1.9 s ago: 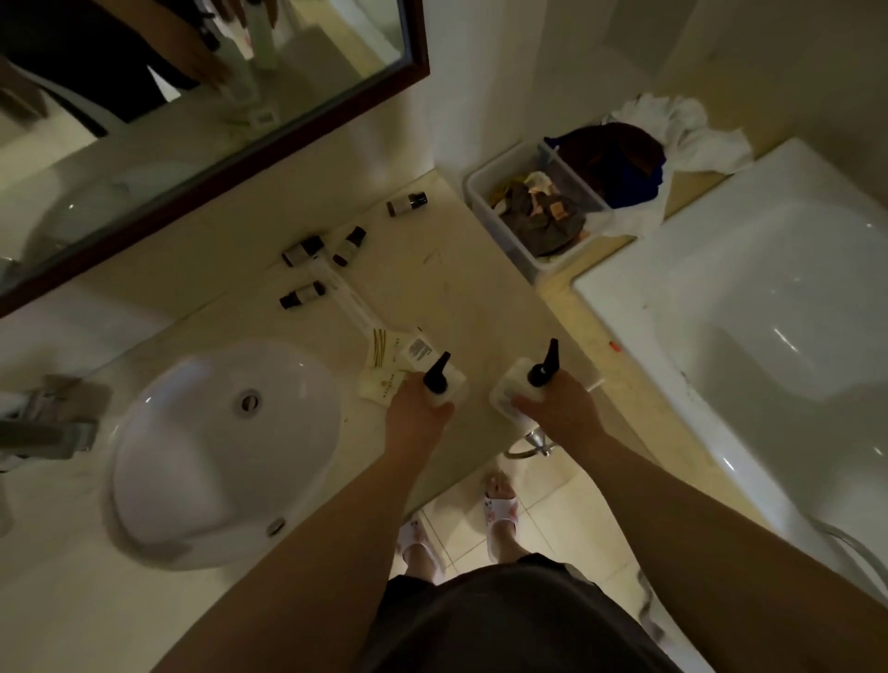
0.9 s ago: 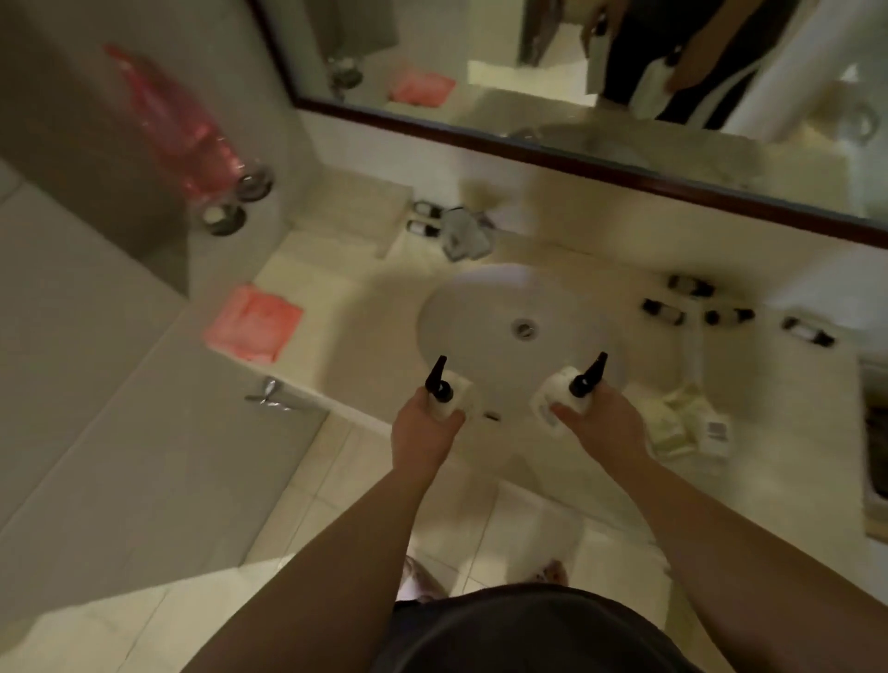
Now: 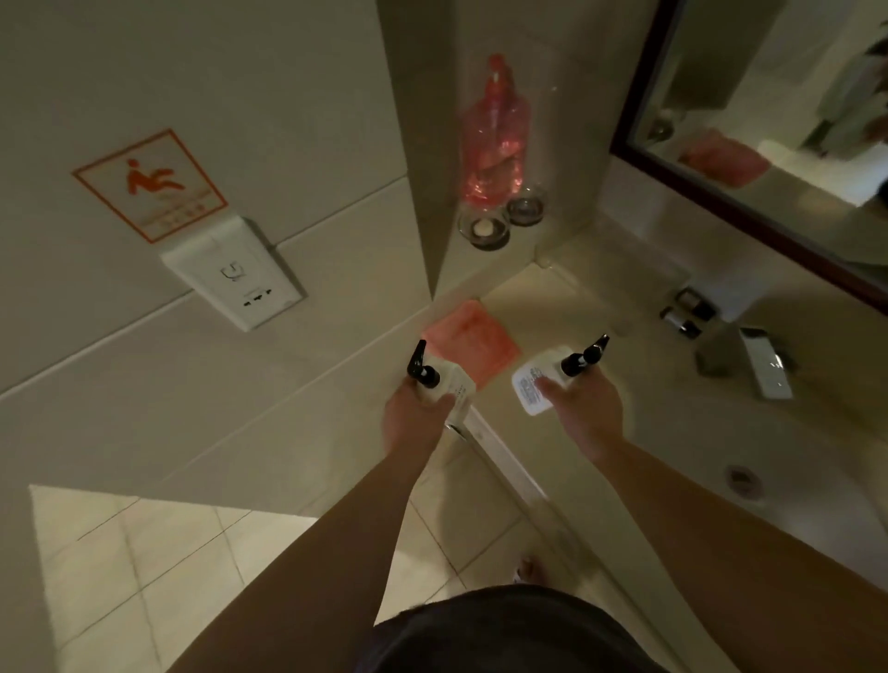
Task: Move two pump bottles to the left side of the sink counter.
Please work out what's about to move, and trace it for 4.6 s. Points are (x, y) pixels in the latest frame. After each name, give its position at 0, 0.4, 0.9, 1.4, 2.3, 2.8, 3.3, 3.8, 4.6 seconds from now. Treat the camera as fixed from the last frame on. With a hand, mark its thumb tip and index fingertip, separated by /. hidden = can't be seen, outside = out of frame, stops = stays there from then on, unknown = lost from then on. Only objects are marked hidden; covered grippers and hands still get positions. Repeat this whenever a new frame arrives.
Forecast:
white pump bottle with black pump: (547, 379) (492, 292) (460, 236) (460, 222) (428, 229) (407, 214) (404, 204) stops
white pump bottle with black pump: (447, 387) (418, 313) (410, 294) (416, 292) (426, 291) (422, 293) (420, 293) (469, 267) (446, 237)
left hand: (451, 390)/(429, 374) (422, 320)/(401, 302) (419, 299)/(396, 289) (423, 296)/(402, 291) (432, 295)/(408, 284) (428, 298)/(398, 281) (426, 300)/(397, 281) (476, 276)/(455, 248) (446, 241)/(418, 232)
right hand: (540, 373)/(561, 361) (491, 294)/(515, 289) (461, 245)/(477, 240) (435, 233)/(462, 237) (436, 241)/(437, 244) (406, 233)/(419, 228) (413, 218)/(413, 225) (489, 252)/(487, 263) (455, 235)/(461, 241)

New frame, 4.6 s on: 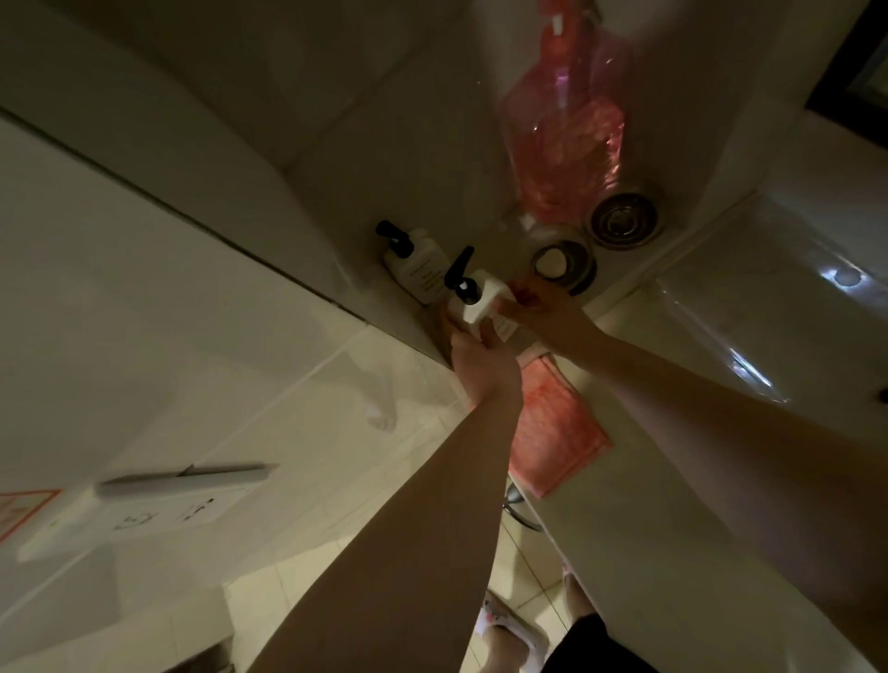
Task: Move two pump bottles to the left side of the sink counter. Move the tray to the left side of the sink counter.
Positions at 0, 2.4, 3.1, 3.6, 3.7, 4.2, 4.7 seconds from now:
white pump bottle with black pump: (484, 305) (442, 290) stops
left hand: (481, 320)/(440, 305) (534, 366)/(515, 340) (596, 539)/(591, 480) outside/(769, 670) outside outside/(848, 666) (686, 437)/(682, 384)
right hand: (495, 304)/(507, 310) (567, 371)/(580, 351) (630, 582)/(664, 567) outside outside outside (771, 511)/(798, 499)

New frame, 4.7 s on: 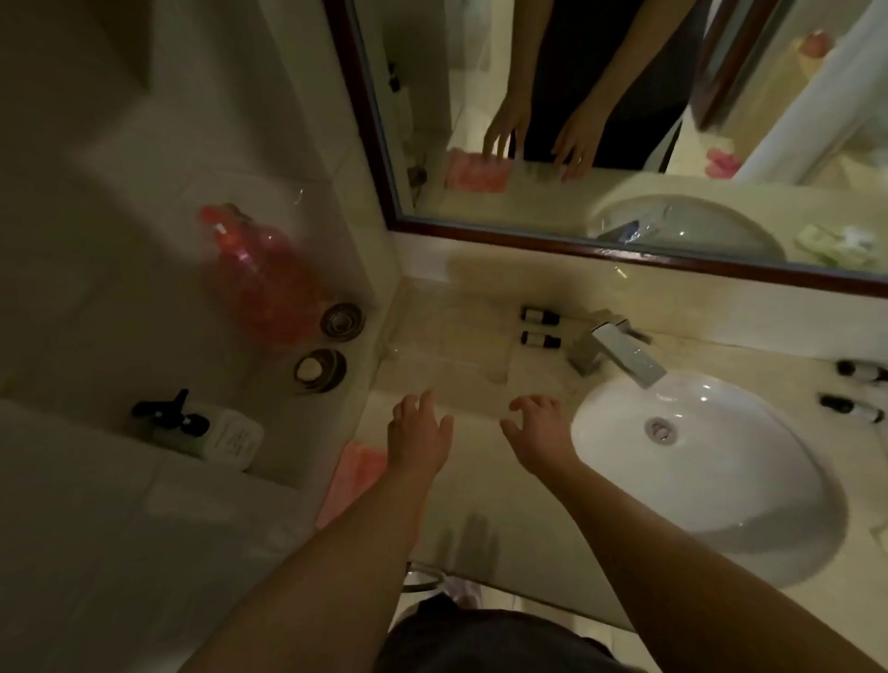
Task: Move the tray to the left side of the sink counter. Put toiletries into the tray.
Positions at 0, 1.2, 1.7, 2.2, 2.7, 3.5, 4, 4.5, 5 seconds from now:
clear plastic tray: (451, 337) (453, 328) (450, 338) (443, 370) (435, 393) stops
left hand: (447, 411)/(427, 385) (425, 359)/(404, 366) (417, 365)/(403, 371) (407, 397)/(395, 402) (402, 419)/(387, 421) (407, 426)/(389, 413) (516, 428)/(514, 400) (701, 498)/(706, 453) outside
right hand: (503, 416)/(511, 403) (467, 361)/(466, 368) (474, 373)/(472, 383) (462, 410)/(461, 416) (460, 433)/(458, 438) (481, 436)/(485, 455) (580, 450)/(590, 445) (763, 543)/(782, 533) outside

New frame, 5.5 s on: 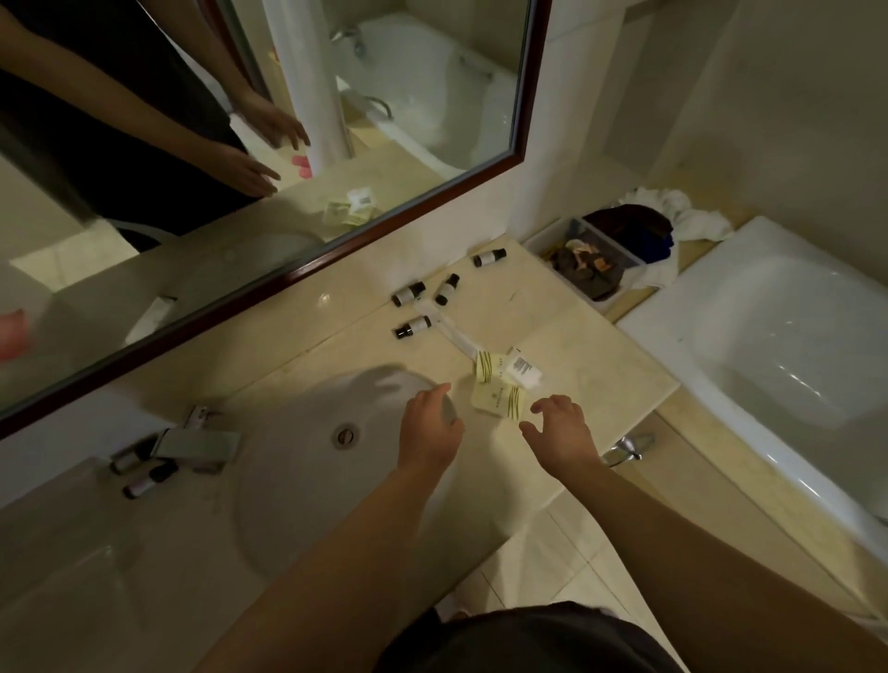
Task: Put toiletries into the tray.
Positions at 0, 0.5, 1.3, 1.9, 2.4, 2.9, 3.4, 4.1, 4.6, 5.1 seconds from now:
yellow striped packet: (495, 400) (495, 400) (496, 397) (487, 389) (460, 416) (446, 421) (417, 406) (401, 402) (417, 365) (363, 435)
yellow striped packet: (491, 368) (491, 368) (491, 368) (491, 368) (495, 361) (496, 360) (466, 340) (466, 329) (469, 316) (404, 390)
small white printed sachet: (523, 370) (523, 370) (523, 368) (505, 365) (476, 397) (463, 401) (436, 387) (417, 382) (434, 345) (378, 414)
long white toothbrush packet: (454, 334) (454, 334) (454, 334) (454, 334) (454, 334) (454, 334) (454, 334) (451, 320) (454, 294) (386, 362)
left hand: (455, 416)/(447, 383) (474, 390)/(457, 370) (499, 384)/(478, 402) (483, 380)/(483, 374) (479, 407)/(467, 407) (468, 410)/(456, 407) (437, 399)/(426, 396) (422, 394)/(411, 390) (437, 354)/(422, 353) (391, 424)/(378, 419)
right hand: (524, 418)/(535, 403) (528, 373)/(536, 364) (517, 378)/(525, 357) (499, 358)/(500, 354) (501, 364)/(502, 345) (501, 360)/(507, 355) (464, 340)/(476, 340) (465, 332)/(471, 336) (464, 323)/(461, 315) (405, 405)/(405, 389)

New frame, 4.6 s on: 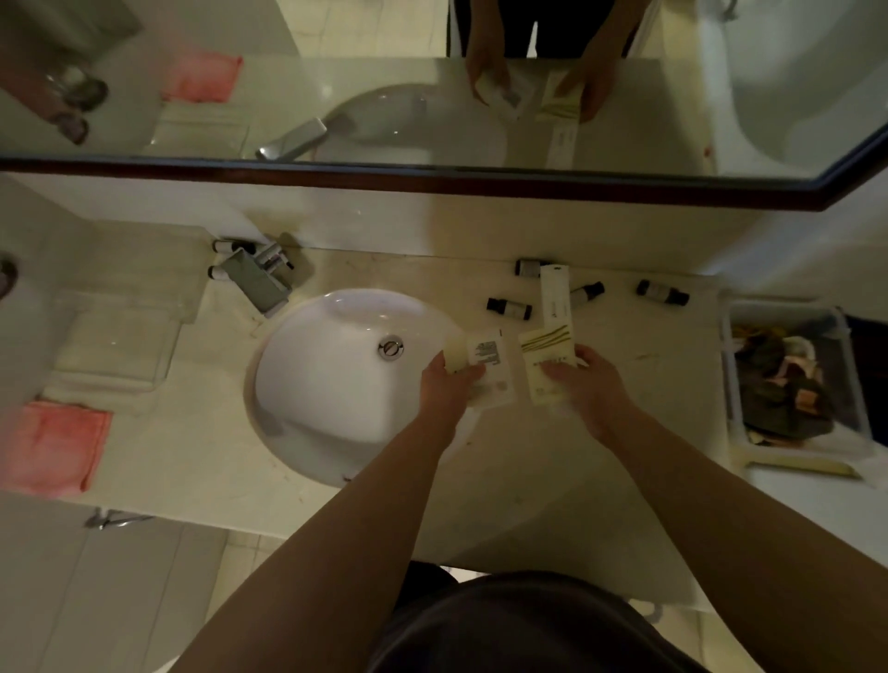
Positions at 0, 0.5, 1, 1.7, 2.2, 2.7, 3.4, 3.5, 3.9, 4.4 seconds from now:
yellow striped packet: (459, 364) (266, 436) outside outside outside outside outside outside outside outside
yellow striped packet: (548, 362) (366, 412) outside outside outside outside outside outside outside outside
small white printed sachet: (487, 361) (280, 437) outside outside outside outside outside outside outside outside
long white toothbrush packet: (558, 322) (412, 349) (108, 423) (27, 362) (42, 328) (52, 322) (50, 319) (49, 316) (3, 312) outside
left hand: (482, 371)/(474, 356) (379, 404)/(376, 388) (137, 454)/(133, 437) (49, 415)/(48, 406) (45, 373)/(54, 361) (72, 354)/(78, 345) (101, 352)/(108, 343) (99, 351)/(107, 342) (80, 350)/(96, 338) (66, 349)/(75, 328)
right hand: (539, 362)/(550, 347) (404, 398)/(424, 379) (147, 451)/(165, 433) (100, 396)/(111, 378) (97, 367)/(123, 354) (107, 355)/(133, 350) (118, 344)/(157, 357) (123, 341)/(159, 352) (110, 342)/(123, 346) (105, 343)/(125, 346)

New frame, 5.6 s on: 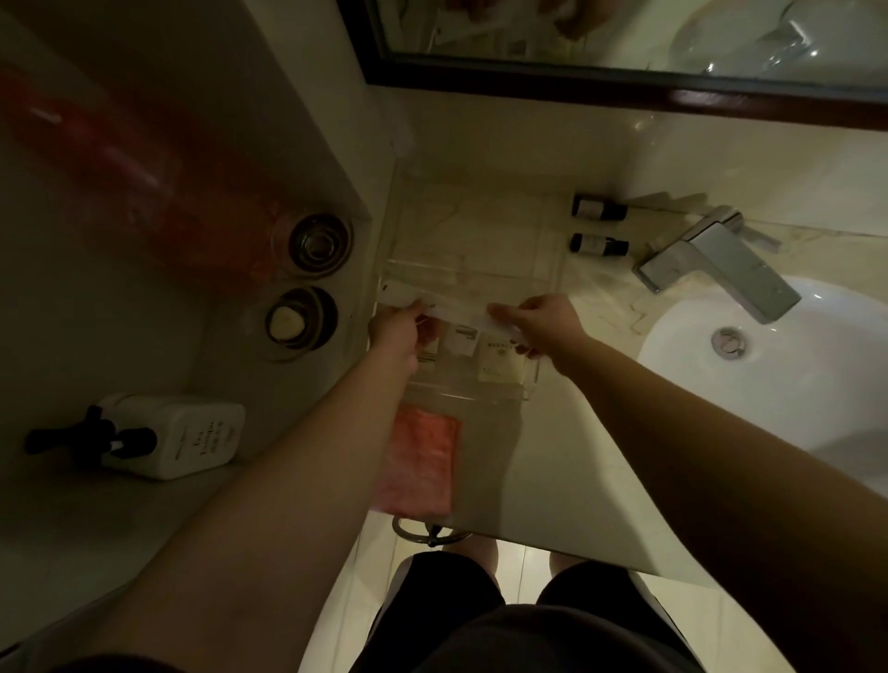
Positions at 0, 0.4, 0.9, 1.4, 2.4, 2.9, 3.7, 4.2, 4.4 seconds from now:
clear plastic tray: (459, 333) (459, 333) (459, 333) (459, 333) (463, 310) (474, 251) (478, 237) stops
long white toothbrush packet: (448, 308) (459, 302) (463, 297) (486, 203) stops
left hand: (427, 303)/(429, 304) (428, 296)/(434, 304) (426, 291)/(423, 312) (433, 346)/(435, 350) (415, 358)/(411, 351) (411, 307)/(411, 299) (425, 307)/(427, 292) (496, 323)/(491, 308) (531, 304)/(526, 293)
right hand: (494, 308)/(510, 322) (511, 307)/(506, 315) (507, 331)/(504, 323) (497, 365)/(494, 375) (504, 366)/(501, 368) (508, 321)/(506, 309) (507, 308)/(512, 298) (566, 314)/(560, 311) (602, 293)/(596, 288)

